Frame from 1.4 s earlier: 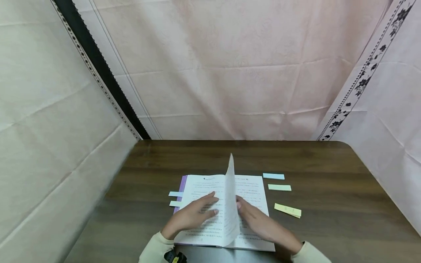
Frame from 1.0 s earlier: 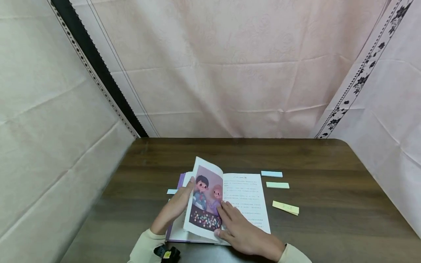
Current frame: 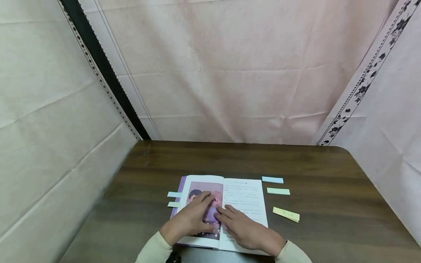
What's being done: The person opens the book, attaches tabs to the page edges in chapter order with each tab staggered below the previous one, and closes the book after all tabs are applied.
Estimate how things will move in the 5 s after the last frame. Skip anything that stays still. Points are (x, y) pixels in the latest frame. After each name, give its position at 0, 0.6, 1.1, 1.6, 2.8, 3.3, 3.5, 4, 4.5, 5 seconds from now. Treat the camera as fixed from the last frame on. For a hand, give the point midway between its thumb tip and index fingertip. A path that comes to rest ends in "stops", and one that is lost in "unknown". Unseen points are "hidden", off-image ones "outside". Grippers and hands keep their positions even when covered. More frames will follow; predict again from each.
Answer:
yellow sticky tab pad: (286, 214) (286, 214) (286, 214) (286, 214) (286, 214) (286, 214) (286, 214) (286, 214) (286, 214) (276, 207)
left hand: (213, 212) (218, 214) (218, 213) (218, 211) (182, 203) (206, 208) (215, 213) stops
right hand: (218, 221) (234, 199) (243, 190) (241, 184) (219, 225) (221, 224) (222, 224) (254, 210) (278, 213) (275, 212)

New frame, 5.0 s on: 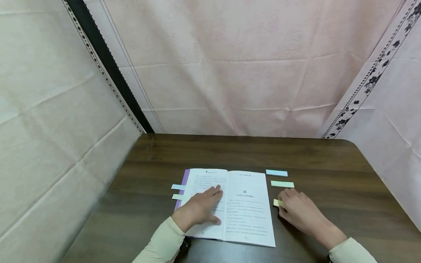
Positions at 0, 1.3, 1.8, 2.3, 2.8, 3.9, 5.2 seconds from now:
yellow sticky tab pad: (280, 204) (237, 216) (237, 216) (239, 215) (247, 216) stops
left hand: (220, 208) (227, 215) (229, 216) (236, 218) stops
right hand: (278, 206) (239, 217) (241, 218) (242, 217) (272, 212) (268, 214) (257, 209)

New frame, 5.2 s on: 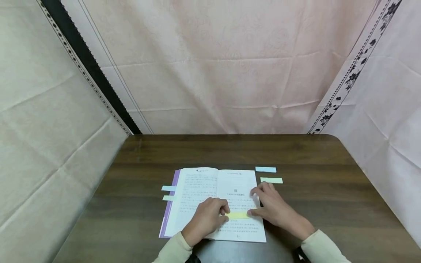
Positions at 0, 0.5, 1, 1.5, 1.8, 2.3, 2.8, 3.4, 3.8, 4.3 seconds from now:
purple-covered book: (216, 204) (216, 204) (216, 204) (216, 204) (216, 204) (216, 204) (216, 204) (217, 202) (229, 201) hidden
yellow sticky tab pad: (237, 216) (232, 216) (267, 196) (272, 197) (276, 196) stops
left hand: (228, 218) (227, 218) (219, 229) (209, 229) (193, 228) (167, 223) (158, 220) (170, 203) (219, 206) unknown
right hand: (248, 206) (234, 217) (266, 198) (264, 200) (226, 226) (207, 229) (206, 228) (205, 217) (220, 195) unknown

